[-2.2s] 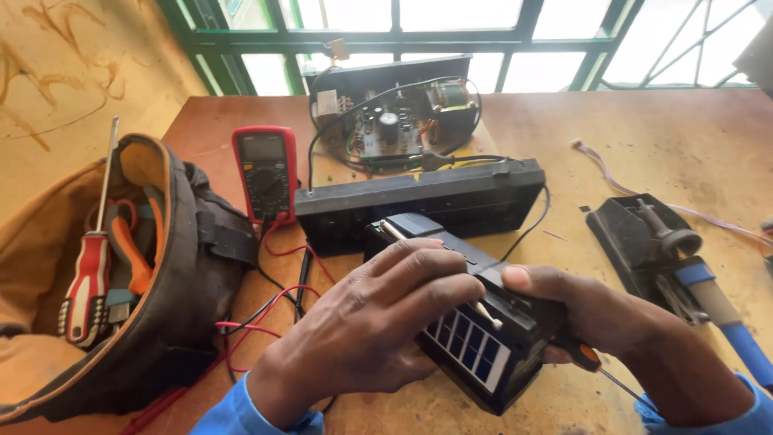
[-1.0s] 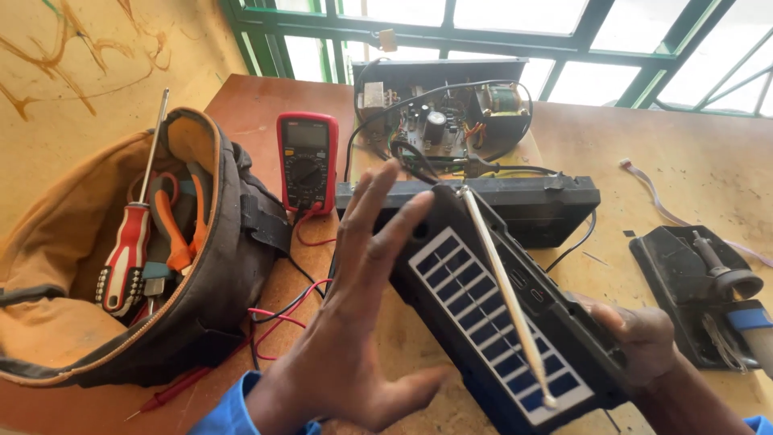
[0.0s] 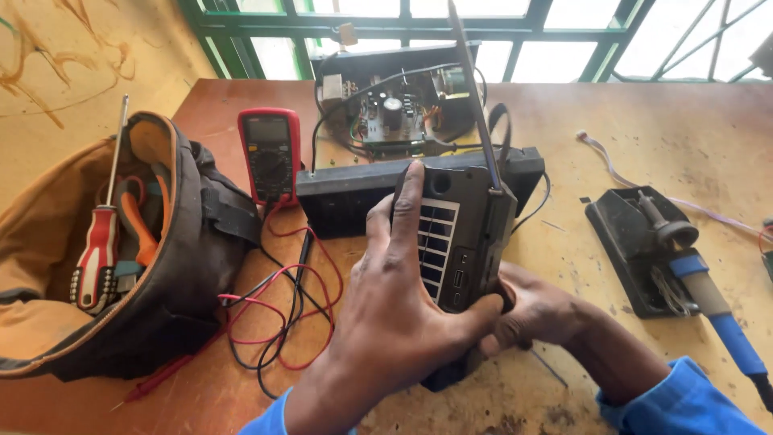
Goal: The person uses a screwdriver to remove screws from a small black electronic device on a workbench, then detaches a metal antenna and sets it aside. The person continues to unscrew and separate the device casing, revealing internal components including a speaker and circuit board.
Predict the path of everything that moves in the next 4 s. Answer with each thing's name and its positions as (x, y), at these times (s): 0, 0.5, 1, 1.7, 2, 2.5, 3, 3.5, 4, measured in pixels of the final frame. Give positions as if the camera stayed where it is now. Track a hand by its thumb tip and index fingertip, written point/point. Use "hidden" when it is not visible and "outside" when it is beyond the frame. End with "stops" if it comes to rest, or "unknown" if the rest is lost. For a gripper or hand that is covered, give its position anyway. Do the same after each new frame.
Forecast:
black portable radio with solar panel and antenna: (457, 260) (458, 280) (477, 262) (473, 266) (473, 271) (474, 276) (468, 272) (450, 301) (457, 305)
orange and black screwdriver: (531, 350) (671, 194) (625, 232) (555, 245) (564, 257) (535, 259) (546, 263) (538, 261) (556, 251)
left hand: (501, 305)/(412, 154) (467, 340)/(475, 200) (456, 307)/(494, 211) (459, 315)/(495, 225) (460, 313)/(495, 225) (460, 319)/(495, 228) (456, 318)/(493, 227) (525, 310)/(530, 298) (533, 308)/(529, 291)
right hand: (484, 343)/(446, 307) (674, 185)/(678, 159) (626, 192)/(612, 167) (511, 266)/(549, 207) (518, 259)/(566, 228) (529, 285)/(519, 248) (529, 273)/(537, 261) (520, 282)/(528, 255) (494, 257)/(541, 222)

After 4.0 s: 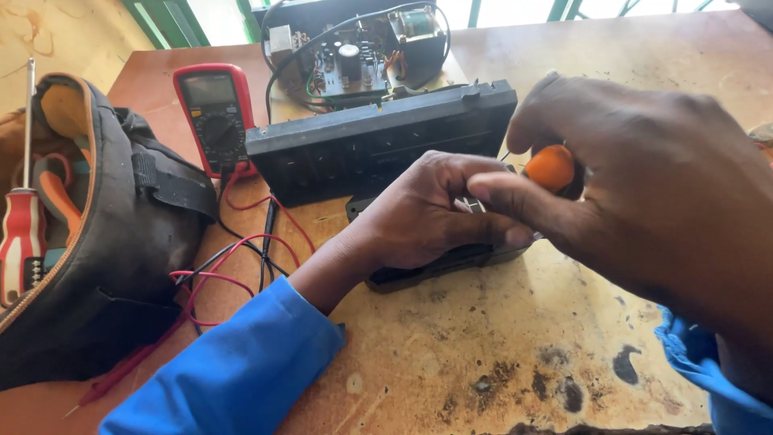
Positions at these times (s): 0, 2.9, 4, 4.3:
black portable radio with solar panel and antenna: (444, 248) (422, 231) (414, 235) (413, 227)
orange and black screwdriver: (546, 174) hidden hidden (501, 169)
left hand: (527, 238)/(520, 221) (535, 227)/(497, 171) (468, 206)/(512, 192) (503, 188)/(512, 177)

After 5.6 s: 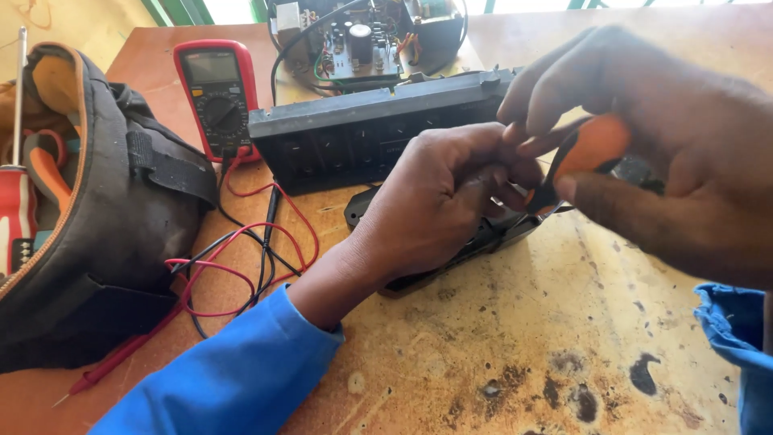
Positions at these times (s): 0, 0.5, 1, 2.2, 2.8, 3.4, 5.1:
black portable radio with solar panel and antenna: (444, 236) (440, 232) (439, 232) (433, 237) (434, 233) (432, 223) (448, 225)
orange and black screwdriver: (574, 163) (569, 143) (569, 148) (603, 160) (678, 148) (561, 186) (574, 239)
left hand: (493, 182)/(543, 184) (559, 207)/(553, 177) (561, 211)/(548, 183) (480, 213)/(523, 200) (526, 220)/(526, 190) (535, 239)/(526, 104) (451, 203)/(464, 166)
right hand: (563, 176)/(530, 122) (556, 198)/(525, 114) (519, 196)/(541, 144) (593, 176)/(594, 154) (699, 166)/(721, 111) (504, 217)/(514, 225) (570, 261)/(570, 207)

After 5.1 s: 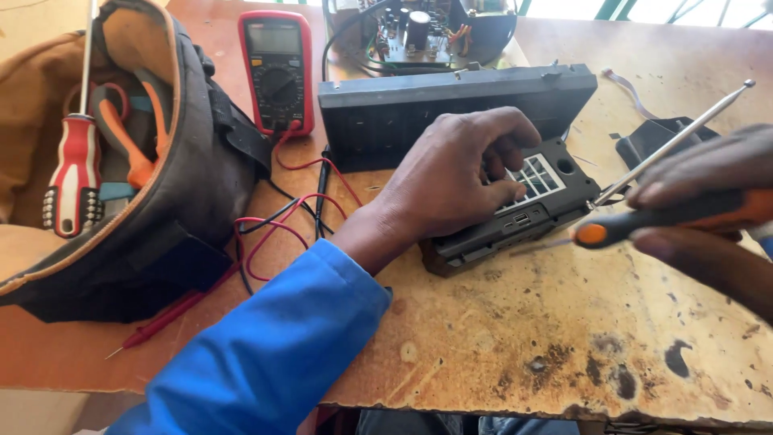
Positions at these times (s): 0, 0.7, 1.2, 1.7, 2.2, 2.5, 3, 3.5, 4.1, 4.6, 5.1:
black portable radio with solar panel and antenna: (510, 208) (500, 226) (494, 217) (497, 217) (481, 222) (492, 220) (508, 224) (526, 221) (523, 222) (515, 222) (515, 224)
orange and black screwdriver: (646, 222) (555, 182) (563, 190) (550, 185) (550, 190) (559, 183) (561, 171) (555, 173) stops
left hand: (514, 188)/(533, 152) (526, 187)/(516, 174) (536, 193)/(529, 168) (547, 187)/(539, 174) (494, 229)/(501, 227) (500, 234)/(508, 224) (544, 223)/(543, 214) (536, 245)/(540, 228) (549, 230)/(557, 193) (561, 261)/(564, 206) (545, 251)/(554, 188)
right hand: (639, 243)/(645, 193) (512, 209)/(536, 177) (527, 202)/(549, 185) (517, 211)/(528, 187) (537, 205)/(553, 200) (517, 159)/(567, 167) (523, 189)/(542, 167) (534, 209)/(537, 176) (515, 161)/(562, 157) (488, 205)/(524, 168) (489, 213)/(540, 182)

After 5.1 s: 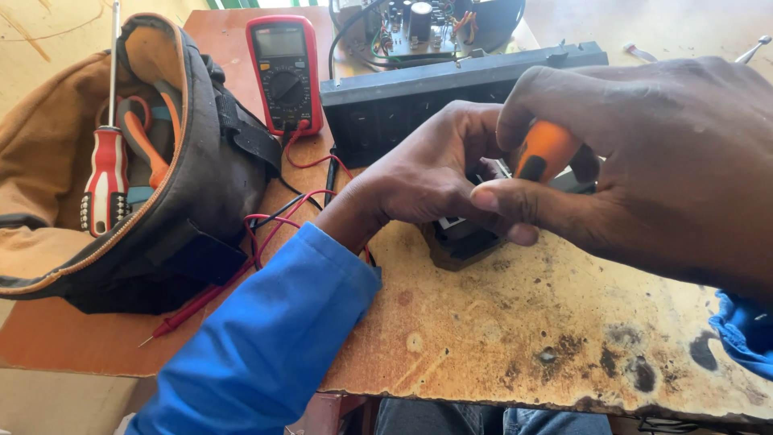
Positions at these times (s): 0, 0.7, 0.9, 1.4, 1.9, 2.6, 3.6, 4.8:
orange and black screwdriver: (540, 157) (535, 156) (551, 163) (552, 162) (563, 161) (544, 151) stops
left hand: (530, 238)/(540, 174) (529, 252)/(547, 196) (516, 219)/(544, 195) (524, 214)/(543, 193) (525, 213)/(554, 192) (547, 236)/(553, 184) (528, 212)/(505, 208) (528, 221)/(528, 207)
right hand: (475, 202)/(530, 169) (504, 200)/(524, 147) (559, 195)/(534, 157) (500, 211)/(511, 148) (551, 192)/(535, 154) (517, 198)/(521, 135) (546, 196)/(512, 120) (505, 214)/(513, 133)

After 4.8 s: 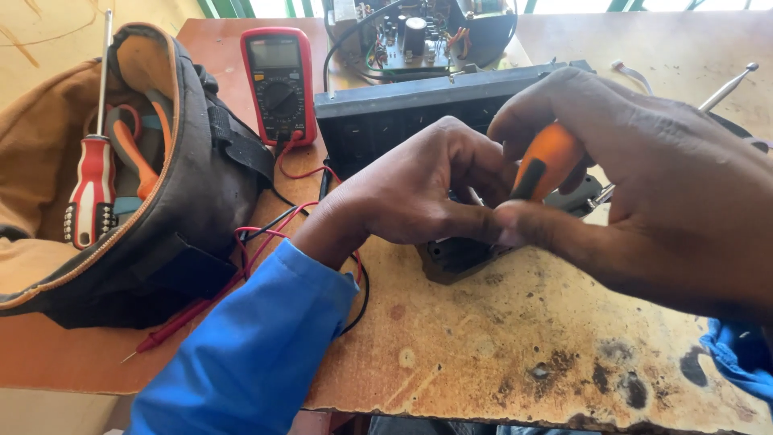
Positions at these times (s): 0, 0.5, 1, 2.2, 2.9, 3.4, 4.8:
black portable radio with solar panel and antenna: (505, 220) (494, 218) (506, 217) (519, 208) (508, 211) (504, 215) (524, 233)
orange and black screwdriver: (539, 172) (582, 148) (685, 106) (662, 179) (653, 200) (647, 212) (662, 280)
left hand: (521, 237)/(520, 223) (527, 227)/(519, 177) (531, 221)/(518, 184) (610, 233)/(566, 206) (511, 258)/(498, 156) (518, 234)/(491, 165) (546, 214)/(525, 175)
right hand: (497, 229)/(505, 148) (532, 186)/(553, 144) (662, 87)/(642, 98) (590, 211)/(611, 231) (699, 216)/(736, 213) (567, 255)/(606, 190) (582, 276)/(534, 212)

